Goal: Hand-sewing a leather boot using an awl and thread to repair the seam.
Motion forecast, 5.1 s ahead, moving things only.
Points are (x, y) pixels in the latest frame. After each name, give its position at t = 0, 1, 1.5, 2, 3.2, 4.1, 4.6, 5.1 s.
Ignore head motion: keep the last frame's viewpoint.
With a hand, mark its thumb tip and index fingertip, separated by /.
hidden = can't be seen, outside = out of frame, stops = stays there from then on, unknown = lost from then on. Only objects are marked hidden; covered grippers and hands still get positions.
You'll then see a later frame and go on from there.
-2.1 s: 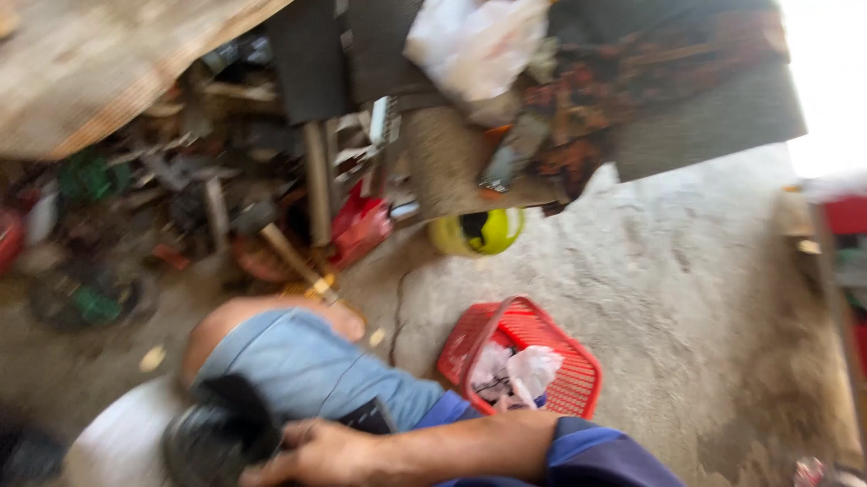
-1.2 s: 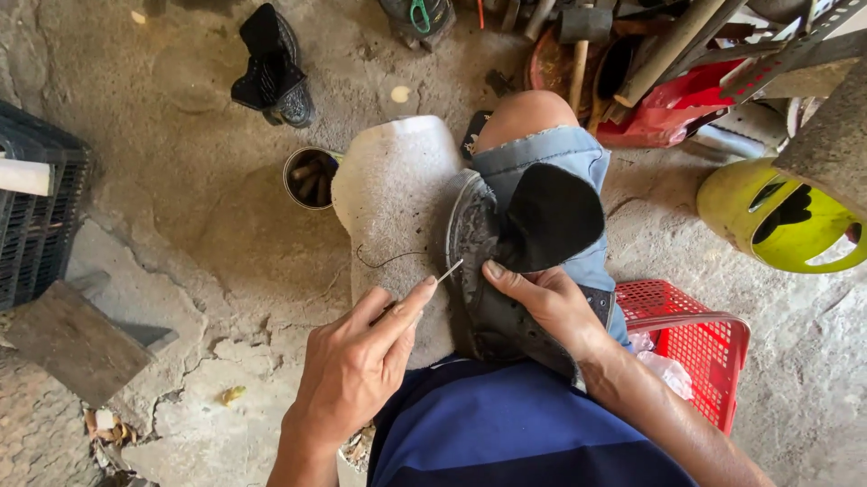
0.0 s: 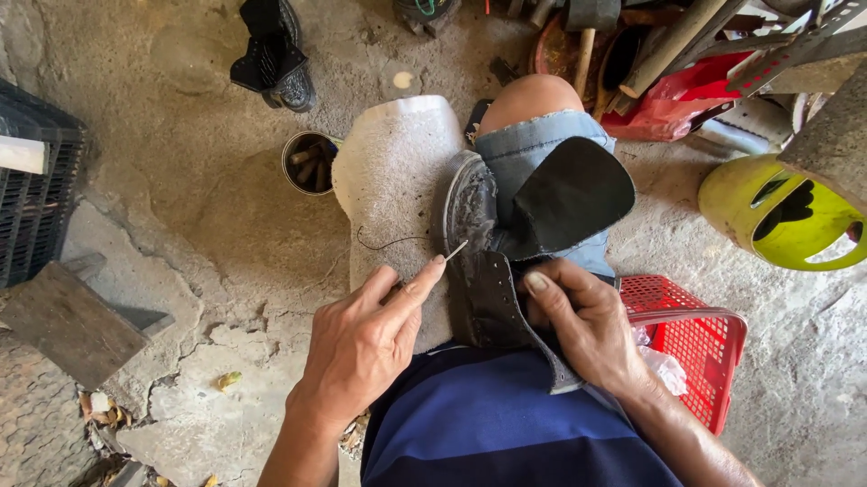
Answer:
black leather boot: (522, 264) (545, 283) (524, 265) (495, 279) (499, 274) (494, 273) (498, 276) (494, 281)
right hand: (530, 282)/(526, 299) (479, 278)/(480, 284) (463, 258)/(463, 262) (731, 328)/(725, 323) outside outside (789, 251)/(782, 253) (520, 295)/(526, 298)

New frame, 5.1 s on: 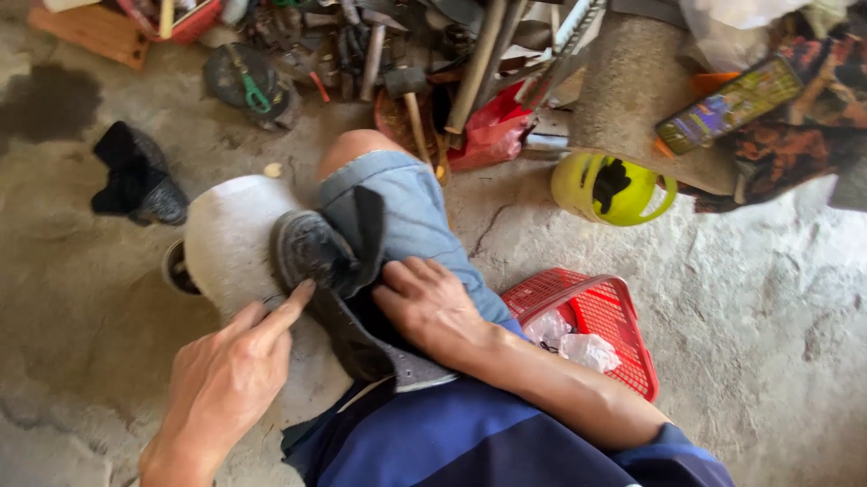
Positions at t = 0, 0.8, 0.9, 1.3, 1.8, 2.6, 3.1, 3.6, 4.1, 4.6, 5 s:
black leather boot: (352, 298) (351, 299) (351, 296) (353, 295) (354, 286) (358, 285) (360, 291) (362, 288) (359, 289) (363, 293) (370, 291)
sewing awl: hidden (290, 302) (290, 299) (288, 295) (298, 289) (292, 295) (168, 347) (222, 352) (268, 354) (225, 372) (266, 354)
black sewing thread: hidden hidden (378, 300) (371, 309) hidden hidden (265, 301) (272, 297) (253, 308) (266, 303) (287, 297)
left hand: (276, 335)/(311, 286) (283, 320)/(283, 304) (280, 318)/(276, 313) (272, 314)/(278, 297) (283, 308)/(292, 288) (300, 302)/(285, 306) (231, 332)/(162, 372) (267, 329)/(269, 342) (299, 333)/(301, 344) (270, 340)/(269, 366) (302, 328)/(294, 357)
right hand: (378, 302)/(386, 303) (392, 309)/(393, 301) (403, 317)/(400, 303) (401, 314)/(392, 323) (350, 298)/(350, 299) (360, 287)/(361, 303) (373, 298)/(355, 298) (400, 302)/(387, 292) (321, 267)/(331, 283) (374, 300)/(366, 290) (444, 331)/(425, 321)

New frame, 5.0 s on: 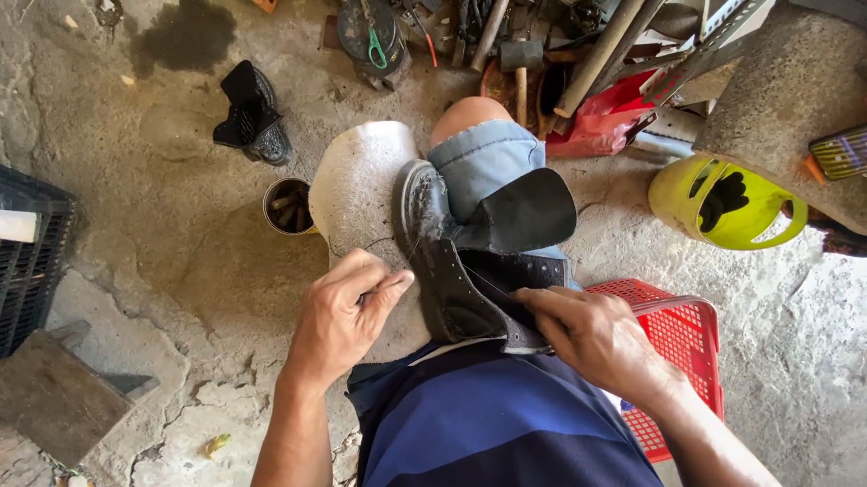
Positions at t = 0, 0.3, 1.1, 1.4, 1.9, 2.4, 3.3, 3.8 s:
sewing awl: (368, 295) (392, 274) (292, 330) (350, 296) (389, 280) (402, 294) (404, 295) (354, 286)
left hand: (405, 278)/(391, 304) (401, 252)/(382, 237) (329, 308)/(331, 314) (367, 270)/(364, 258) (401, 256)/(388, 218) (415, 258)/(418, 248) (413, 257)/(412, 250) (376, 270)/(357, 242)
right hand: (537, 313)/(516, 299) (550, 306)/(536, 276) (500, 284)/(505, 276) (497, 274)/(485, 263) (589, 310)/(601, 308) (506, 288)/(504, 280) (480, 284)/(477, 287) (443, 254)/(440, 252)

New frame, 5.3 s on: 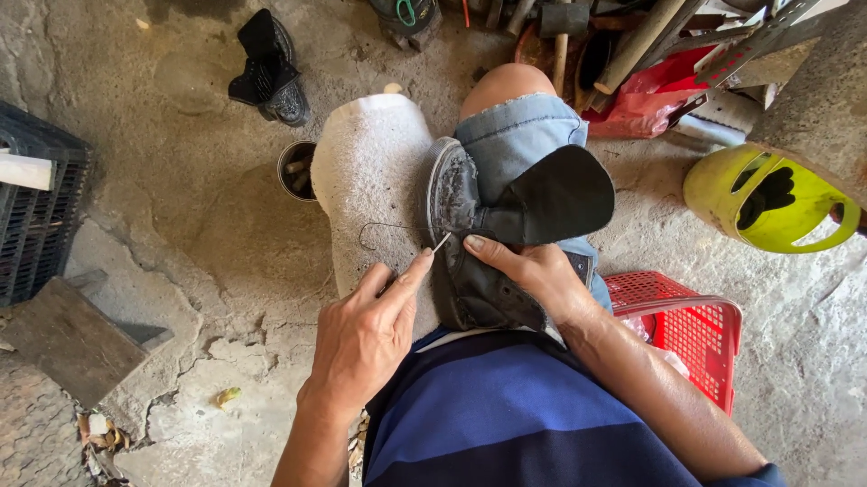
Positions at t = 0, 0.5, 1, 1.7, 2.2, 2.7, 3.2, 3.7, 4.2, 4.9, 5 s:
black leather boot: (490, 241) (470, 238) (487, 245) (482, 254) (508, 263) (477, 246) (473, 244) (468, 244) (473, 248) stops
black sewing thread: (379, 233) (379, 233) (379, 233) (380, 227) (401, 232) (377, 221) hidden hidden hidden hidden hidden
left hand: (414, 290)/(429, 251) (416, 281)/(441, 229) (413, 271)/(446, 231) (407, 267)/(446, 233) (406, 266)/(443, 232) (413, 266)/(445, 231) (407, 253)/(439, 230) (407, 245)/(439, 228) (404, 256)/(443, 232) (406, 246)/(418, 244) (426, 245)/(414, 249)
right hand: (468, 241)/(462, 227) (459, 235)/(471, 232) (484, 257)/(488, 262) (544, 277)/(541, 271) (570, 314)/(559, 316) (486, 245)/(481, 236) (474, 238)/(472, 229) (466, 229)/(466, 221) (484, 248)/(482, 242) (486, 250)/(487, 248) (485, 250)/(489, 250)

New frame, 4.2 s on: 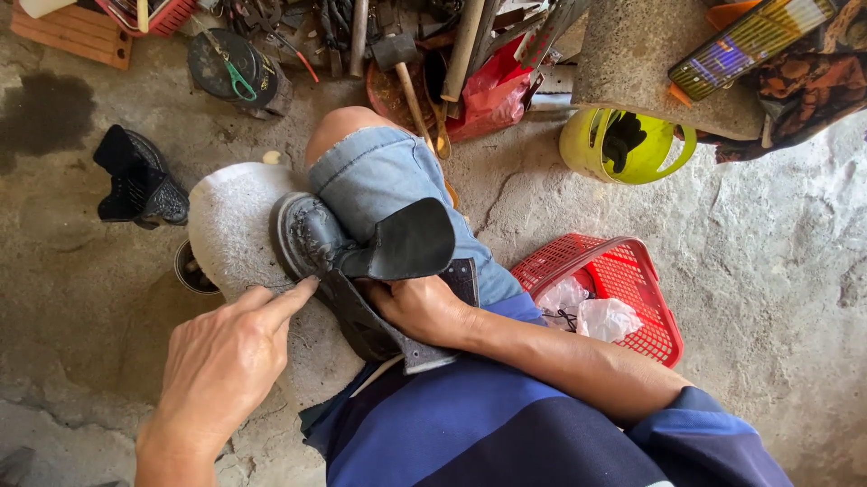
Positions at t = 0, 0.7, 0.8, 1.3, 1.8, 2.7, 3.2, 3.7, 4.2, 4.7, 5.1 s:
black leather boot: (363, 281) (371, 279) (371, 278) (371, 277) (370, 278) (346, 274) (342, 270) (334, 275) (349, 272) (358, 273) (350, 273)
sewing awl: hidden (301, 288) (298, 290) (178, 370) (236, 375) (288, 362) (296, 378) (248, 378) (253, 361) (304, 319) (283, 333)
black sewing thread: hidden hidden hidden (271, 294) (264, 297) (251, 296) (275, 300) (259, 314) (277, 303) (290, 276) hidden
left hand: (280, 317)/(314, 280) (279, 308)/(295, 301) (298, 299)/(291, 306) (238, 349)/(186, 396) (282, 342)/(277, 362) (325, 337)/(301, 368) (315, 341)/(294, 391) (272, 349)/(249, 405) (251, 328)/(250, 319) (285, 295)/(281, 268) (300, 311)/(302, 306)
right hand: (365, 279)/(365, 274) (372, 279)/(376, 277) (371, 280)/(379, 278) (366, 288)/(367, 273) (419, 300)/(419, 297) (318, 274)/(342, 249) (323, 269)/(338, 247) (318, 286)/(319, 229) (362, 270)/(369, 247) (452, 300)/(448, 291) (371, 290)/(370, 277)

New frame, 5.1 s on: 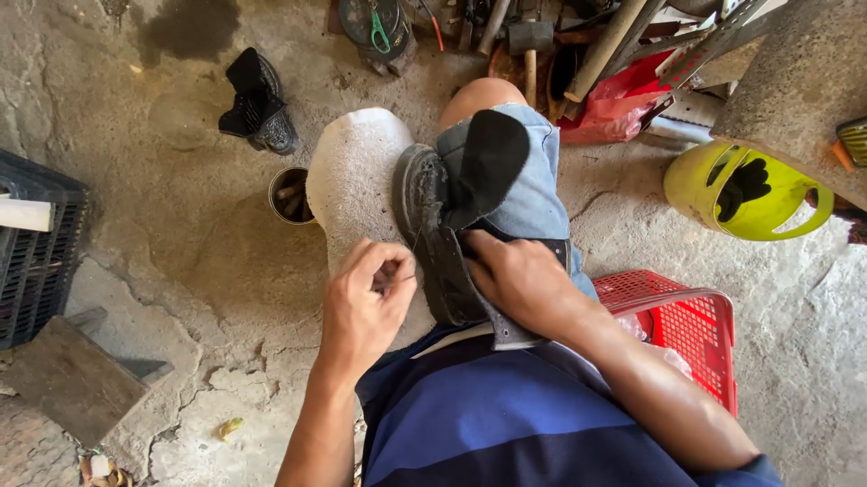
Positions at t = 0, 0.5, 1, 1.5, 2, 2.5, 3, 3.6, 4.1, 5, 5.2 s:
black leather boot: (463, 241) (472, 242) (462, 243) (458, 242) (469, 238) (468, 244) (480, 245) (481, 246) (482, 242) (474, 244) (465, 244)
sewing awl: (383, 277) (338, 290) (379, 270) (395, 268) (337, 294) (344, 284) (364, 290) (401, 283) (429, 276) (426, 254) hidden
left hand: (404, 262)/(407, 258) (370, 284)/(372, 303) (407, 244)/(413, 252) (423, 239)/(422, 257) (371, 264)/(375, 270) (367, 273)/(362, 261) (383, 295)/(379, 262) (426, 273)/(422, 270) (428, 309)/(426, 268) (405, 300)/(423, 253) (402, 289)/(427, 245)
right hand: (470, 263)/(470, 250) (577, 279)/(581, 303) (470, 267)/(452, 248) (474, 283)/(459, 267) (441, 291)/(447, 244) (467, 244)/(464, 258) (483, 244)/(478, 229) (450, 254)/(463, 256) (473, 247)/(463, 239) (457, 248)/(451, 244) (450, 245)/(443, 247)

